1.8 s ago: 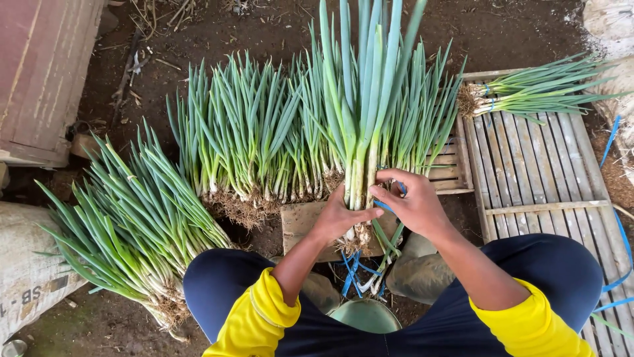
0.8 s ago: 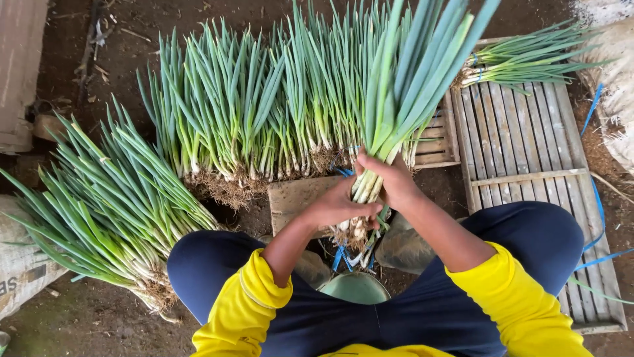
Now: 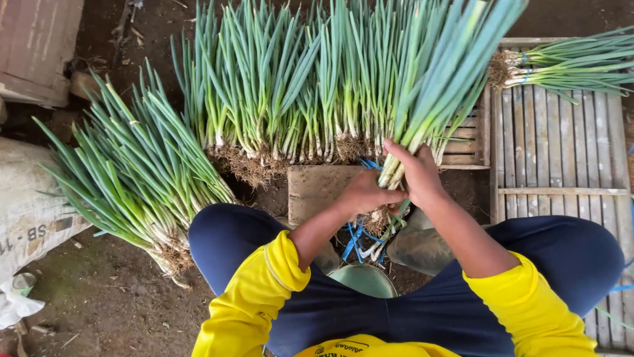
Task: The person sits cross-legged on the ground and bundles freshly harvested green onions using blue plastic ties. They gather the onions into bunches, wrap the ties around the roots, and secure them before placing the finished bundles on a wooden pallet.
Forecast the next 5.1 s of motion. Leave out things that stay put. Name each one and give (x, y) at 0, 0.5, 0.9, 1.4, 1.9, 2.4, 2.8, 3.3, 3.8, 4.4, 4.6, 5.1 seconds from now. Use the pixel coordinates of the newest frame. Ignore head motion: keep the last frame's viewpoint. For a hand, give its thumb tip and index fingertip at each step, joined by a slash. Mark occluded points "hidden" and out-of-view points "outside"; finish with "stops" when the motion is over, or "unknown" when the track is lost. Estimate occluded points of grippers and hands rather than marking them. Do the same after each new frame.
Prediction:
bunch of green onions: (426, 111) (401, 100) (348, 56) (218, 9) (233, 11) (291, 41) (349, 69) (372, 69) (362, 74) (423, 98) (415, 97) (424, 101)
blue plastic tie: (371, 165) (371, 165) (371, 165) (371, 165) (371, 165) (370, 169) (396, 161) (391, 174) (391, 165) hidden hidden hidden
left hand: (406, 197)/(386, 175) (397, 179)/(389, 182) (360, 127)/(331, 126) (265, 69)/(269, 89) (281, 71)/(258, 82) (322, 110)/(301, 114) (370, 147)/(354, 151) (384, 157)/(346, 144) (369, 162)/(359, 150) (407, 200)/(408, 193) (409, 198)/(411, 187) (408, 212)/(416, 202)
right hand: (383, 139)/(402, 148) (420, 123)/(389, 142) (348, 148)/(338, 152) (281, 142)/(286, 133) (286, 149)/(293, 126) (361, 147)/(367, 118) (393, 167)/(394, 135) (384, 182)/(379, 155) (409, 164)/(399, 157) (414, 145)/(410, 144) (419, 151)/(413, 153) (398, 161)/(425, 150)

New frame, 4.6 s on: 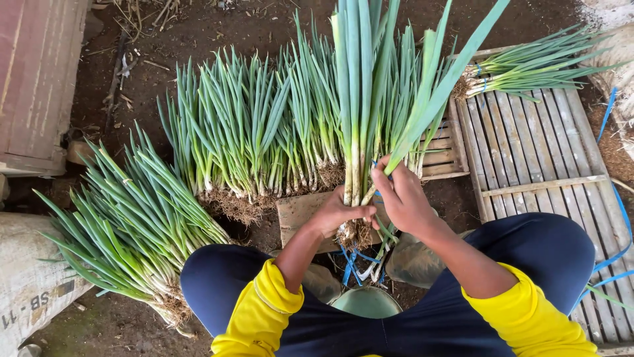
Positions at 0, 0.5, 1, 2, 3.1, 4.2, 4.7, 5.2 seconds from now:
bunch of green onions: (365, 124) (374, 126) (334, 126) (413, 129) (383, 140) (345, 132) (372, 132) (362, 129)
blue plastic tie: hidden hidden (377, 191) (354, 188) (354, 188) hidden (330, 173) (331, 173)
left hand: (376, 215)/(378, 205) (378, 229)/(384, 218) (365, 201)/(365, 202) (393, 232)/(367, 189) (383, 216)/(380, 222) (369, 196)/(362, 203) (364, 207)/(345, 181) (365, 209)/(362, 211)
right hand: (377, 171)/(374, 173) (360, 183)/(387, 169) (393, 147)/(384, 161) (363, 165)/(379, 161) (367, 134)/(387, 144) (357, 191)/(351, 187) (362, 180)/(355, 174) (366, 192)/(353, 181)

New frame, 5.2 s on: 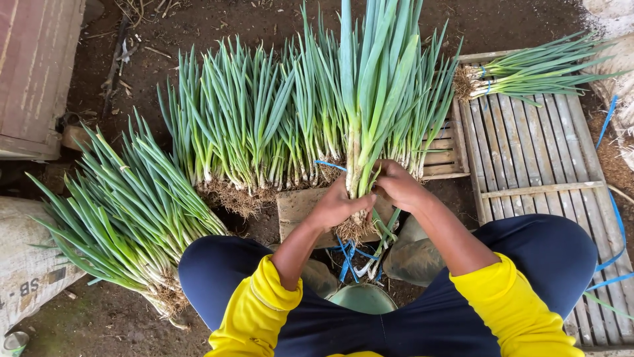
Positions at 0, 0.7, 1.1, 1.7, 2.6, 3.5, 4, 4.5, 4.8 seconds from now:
bunch of green onions: (369, 124) (375, 126) (357, 119) (344, 124) (334, 146) stops
blue plastic tie: (337, 167) (335, 177) (370, 187) (358, 170) (339, 175) (337, 175) (333, 178) stops
left hand: (369, 205)/(366, 207) (364, 204)/(362, 175) (365, 193)/(367, 179) (356, 182)/(350, 192) (348, 189)/(338, 187) (328, 178)/(329, 183) (332, 182)/(331, 183) stops
right hand: (370, 188)/(357, 176) (373, 190)/(363, 182) (368, 180)/(362, 177) (358, 169)/(357, 163) (342, 178)/(342, 175) (342, 176)/(341, 173) (338, 178)/(338, 174) (340, 176)/(346, 171) (339, 176)/(340, 166)

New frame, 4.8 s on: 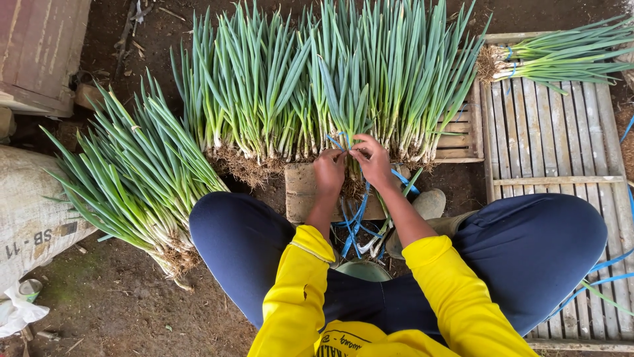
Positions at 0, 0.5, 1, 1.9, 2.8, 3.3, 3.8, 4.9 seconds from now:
blue plastic tie: (343, 148) (342, 147) (352, 151) (360, 143) (359, 154) (361, 157) (362, 163) (350, 169)
left hand: (344, 153)/(344, 154) (344, 152)/(342, 153) (350, 151)/(347, 154) (350, 156)/(351, 150) (344, 162)/(349, 155) (345, 160)/(346, 153) (346, 158)/(349, 157) (334, 171)/(338, 169)
right hand: (351, 149)/(353, 139) (352, 150)/(348, 145) (353, 153)/(347, 148) (356, 150)/(353, 148) (355, 162)/(360, 145) (353, 156)/(354, 152) (358, 156)/(358, 147) (349, 171)/(346, 168)

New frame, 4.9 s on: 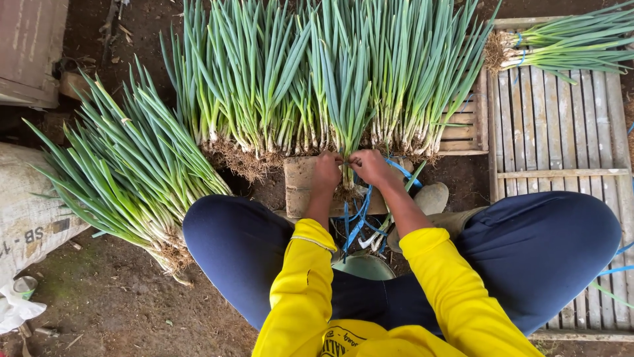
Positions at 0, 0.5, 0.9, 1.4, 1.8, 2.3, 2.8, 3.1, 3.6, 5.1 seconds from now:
left hand: (335, 165)/(340, 163) (332, 166)/(331, 167) (330, 168)/(329, 171) (333, 170)/(332, 173) (333, 169)/(333, 171) (334, 162)/(335, 161) (342, 161)/(341, 156) (343, 164)/(343, 159) (343, 165)/(341, 164) (343, 164)/(342, 165)

